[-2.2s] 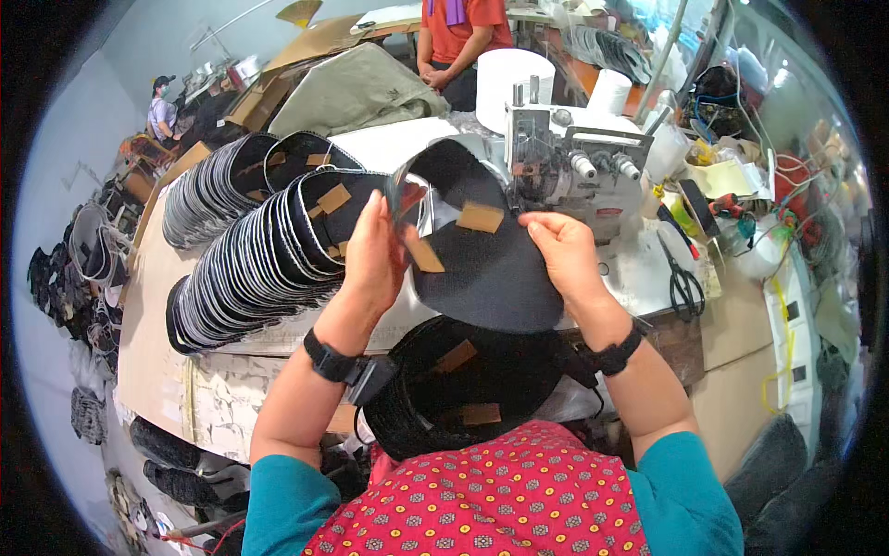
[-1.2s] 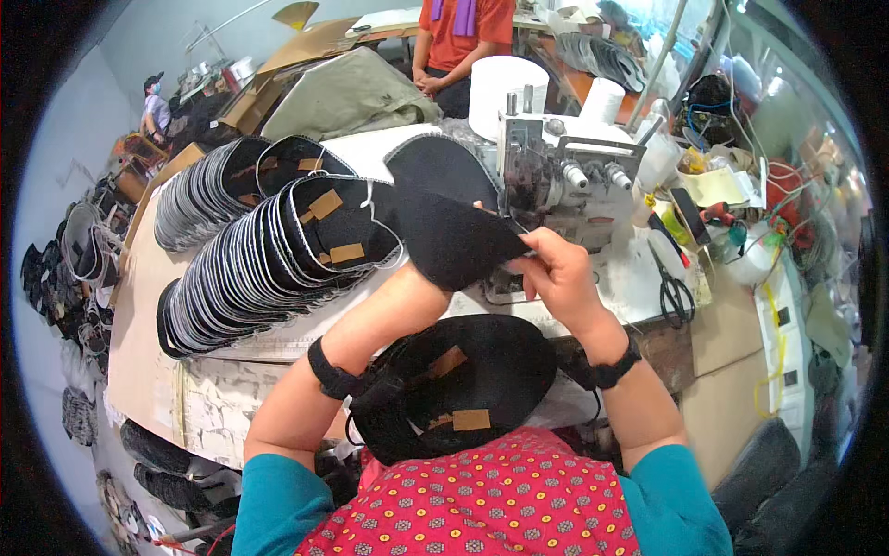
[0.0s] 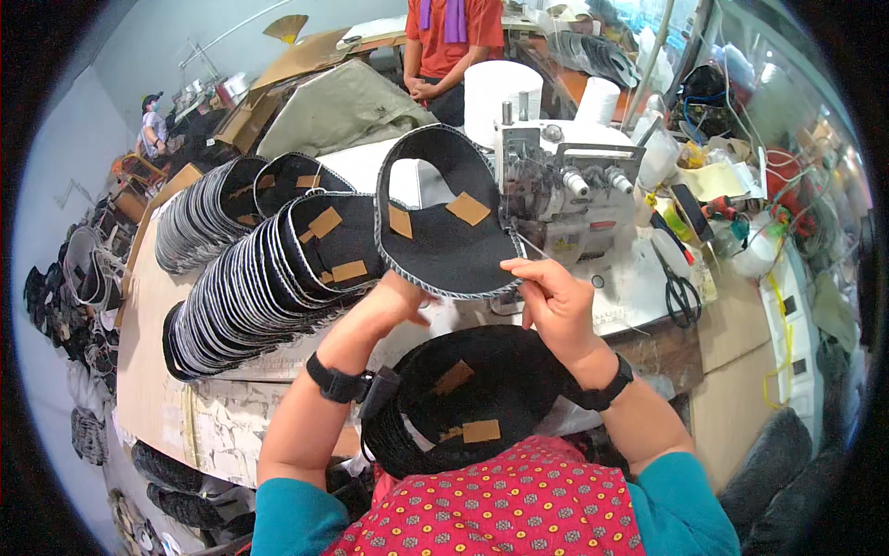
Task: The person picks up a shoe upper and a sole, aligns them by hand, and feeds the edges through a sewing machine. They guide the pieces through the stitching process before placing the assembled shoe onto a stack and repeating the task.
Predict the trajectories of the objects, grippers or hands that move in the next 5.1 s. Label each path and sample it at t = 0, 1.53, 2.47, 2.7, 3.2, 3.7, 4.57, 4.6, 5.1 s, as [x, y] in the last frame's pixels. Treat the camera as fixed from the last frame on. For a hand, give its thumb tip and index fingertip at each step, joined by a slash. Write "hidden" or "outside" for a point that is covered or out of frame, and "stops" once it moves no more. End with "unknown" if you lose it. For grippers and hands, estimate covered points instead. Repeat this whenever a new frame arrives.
black fabric shoe upper: [444, 222] [466, 202] [476, 236] [466, 245] [474, 237] [461, 206] [441, 222] [436, 212] [389, 192]
left hand: [451, 276]/[458, 254] [510, 274]/[528, 247] [440, 201]/[451, 192] [398, 186]/[415, 188] [438, 192]/[439, 190] [420, 189]/[405, 199] [473, 274]/[470, 264] [460, 257]/[454, 249] [415, 227]/[424, 213]
right hand: [530, 282]/[521, 271] [540, 278]/[544, 279] [533, 281]/[521, 265] [525, 286]/[515, 271] [517, 284]/[509, 271] [512, 263]/[512, 249] [540, 276]/[544, 263] [540, 287]/[545, 277] [502, 359]/[492, 327]

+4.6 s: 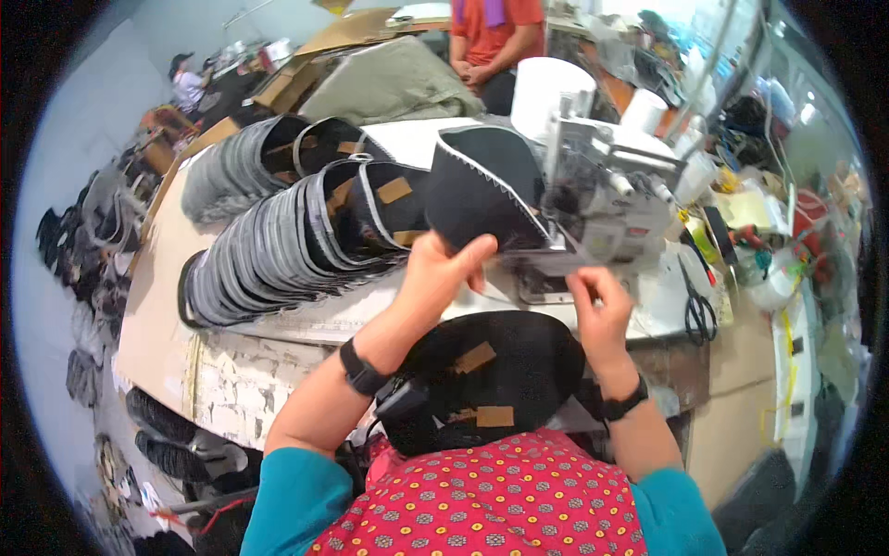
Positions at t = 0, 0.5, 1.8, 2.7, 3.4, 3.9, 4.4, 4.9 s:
black fabric shoe upper: [481, 190] [425, 167] [393, 203] stops
black fabric shoe upper: [493, 375] [493, 375] [513, 224] [503, 212] [601, 211] [512, 218] [486, 226] [488, 164]
left hand: [490, 242]/[484, 233] [445, 207]/[456, 194] [444, 178]/[471, 179] [496, 274]/[524, 254] [528, 240]/[531, 194] [448, 167]/[468, 176] [445, 223]/[448, 243] [456, 177]/[418, 163]
right hand: [564, 283]/[570, 274] [516, 351]/[511, 317] [565, 240]/[558, 231] [555, 264]/[558, 250] [564, 272]/[560, 259] [553, 296]/[545, 289] [545, 268]/[553, 243] [537, 321]/[543, 299]

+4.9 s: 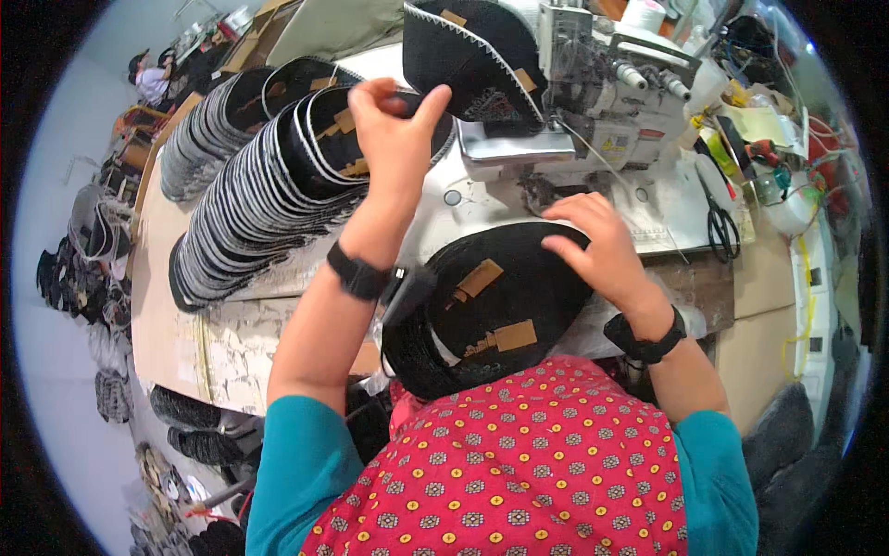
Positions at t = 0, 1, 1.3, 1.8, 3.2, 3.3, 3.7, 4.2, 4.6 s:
black fabric shoe upper: [472, 67] [362, 117] [362, 117] [362, 117] [362, 117] [362, 117] [362, 117] [362, 117] hidden
black fabric shoe upper: [497, 302] [520, 131] [491, 98] [481, 134] [506, 99] [491, 90] [487, 129] [485, 55] [384, 112]
black fabric shoe upper: hidden [492, 308] [492, 308] [492, 308] [492, 308] [492, 308] [492, 308] [492, 308] [516, 316]
left hand: [439, 92]/[395, 85] [430, 149]/[414, 151] [431, 80]/[444, 85] [513, 182]/[508, 181] [425, 76]/[449, 76] [415, 81]/[432, 87] [473, 165]/[492, 198] [485, 83]/[455, 40] [411, 174]/[413, 160]
right hand: [551, 240]/[555, 215] [582, 169]/[566, 157] [539, 179]/[537, 166] [568, 174]/[569, 153] [548, 199]/[546, 187] [546, 186]/[545, 172] [576, 177]/[582, 162] [509, 265]/[503, 234] [580, 278]/[577, 271]

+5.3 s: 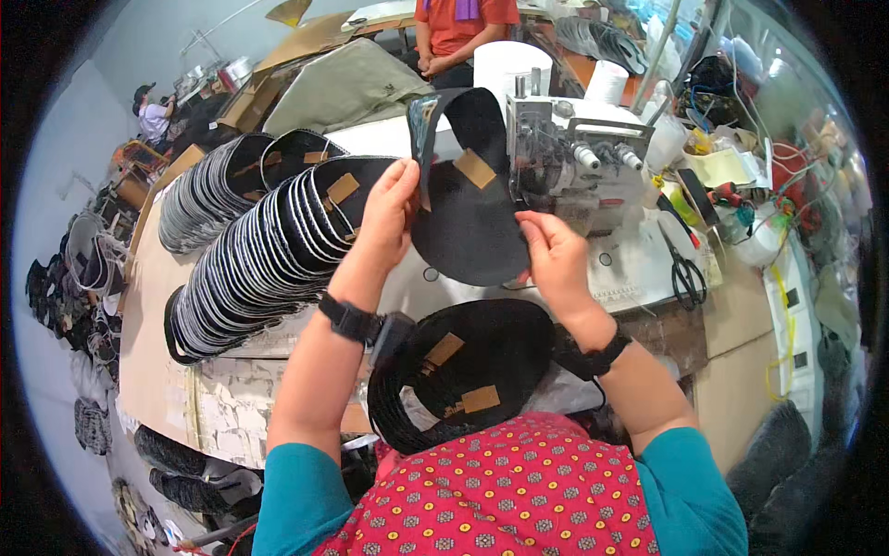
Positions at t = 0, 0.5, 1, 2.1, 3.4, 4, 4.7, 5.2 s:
black fabric shoe upper: [467, 192] [445, 215] [491, 179] [450, 171] [357, 209] [355, 196] stops
black fabric shoe upper: [468, 368] [468, 368] [468, 368] [468, 368] [475, 369] [466, 190] [457, 212] [507, 149]
left hand: [412, 161]/[432, 160] [440, 234]/[443, 258] [453, 237]/[458, 225] [391, 155]/[402, 158] [359, 273]/[367, 245] [417, 158]/[435, 160] [482, 266]/[502, 215] [455, 212]/[454, 160]
right hand: [523, 227]/[517, 217] [526, 245]/[525, 220] [527, 252]/[529, 240] [512, 253]/[511, 240] [546, 316]/[558, 311] [520, 230]/[514, 222] [533, 241]/[529, 225] [514, 237]/[516, 229]

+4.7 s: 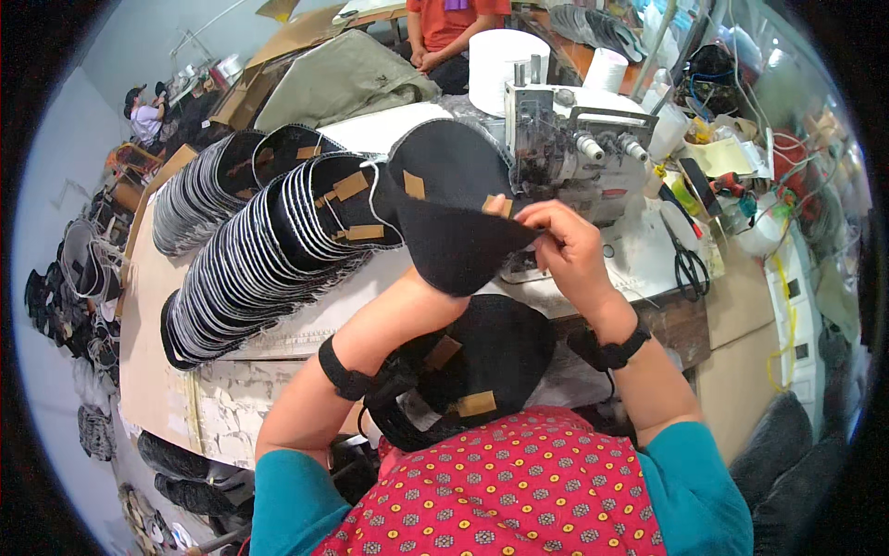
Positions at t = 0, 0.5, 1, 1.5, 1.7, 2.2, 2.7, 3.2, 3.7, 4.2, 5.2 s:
black fabric shoe upper: [456, 208] [506, 143] [472, 224] [445, 189] [442, 224] [444, 146] [373, 189] [309, 216] [320, 215] stops
black fabric shoe upper: [472, 364] [472, 364] [472, 364] [472, 364] [472, 364] [472, 364] [472, 364] [492, 350] [481, 207] [453, 211] [553, 180]
left hand: [482, 262]/[502, 210] [453, 207]/[451, 155] [427, 193]/[431, 195] [402, 175]/[404, 198] [449, 260]/[454, 287] [421, 146]/[385, 117] [372, 257]/[376, 231] [322, 281]/[317, 260] [414, 159]/[437, 161] [420, 204]/[425, 229] [488, 215]/[481, 171]
right hand: [534, 235]/[529, 220] [515, 233]/[516, 224] [550, 275]/[536, 269] [519, 244]/[519, 227] [526, 253]/[526, 225] [490, 323]/[488, 301] [481, 345]/[462, 311] [553, 317]/[563, 307] [538, 217]/[527, 210] [520, 253]/[521, 223] [530, 245]/[531, 244]

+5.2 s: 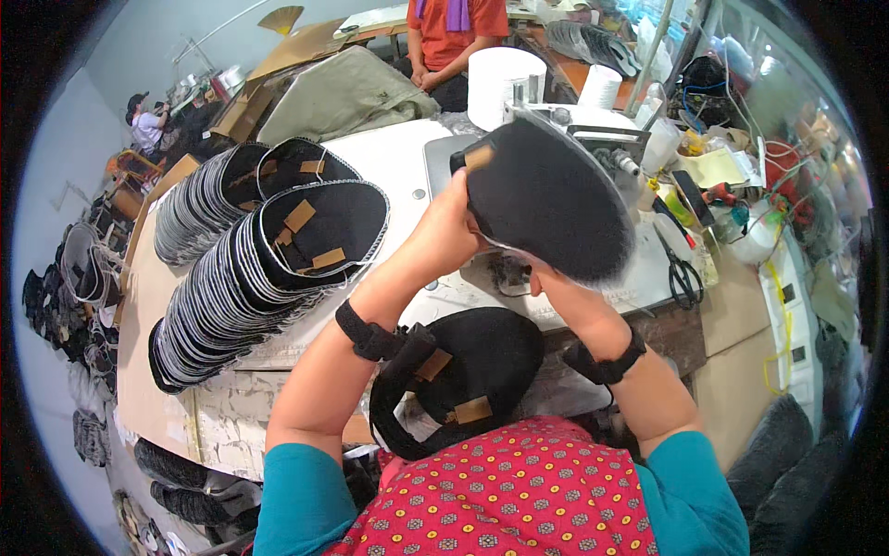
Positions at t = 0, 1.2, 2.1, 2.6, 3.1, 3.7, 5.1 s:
black fabric shoe upper: [549, 195] [452, 198] [333, 219] stops
black fabric shoe upper: [465, 375] [465, 375] [490, 319] [454, 189] [450, 224] [498, 152] [443, 233]
left hand: [487, 229]/[480, 186] [475, 240]/[467, 236] [345, 284]/[328, 277] [411, 165]/[421, 166] [485, 272]/[479, 245] [450, 218]/[447, 163] [485, 274]/[494, 284]
right hand: [528, 257]/[529, 257] [526, 287]/[535, 282] [550, 264]/[546, 260] [507, 253]/[502, 240] [531, 247]/[529, 232] [511, 246]/[514, 229] [531, 264]/[542, 246]

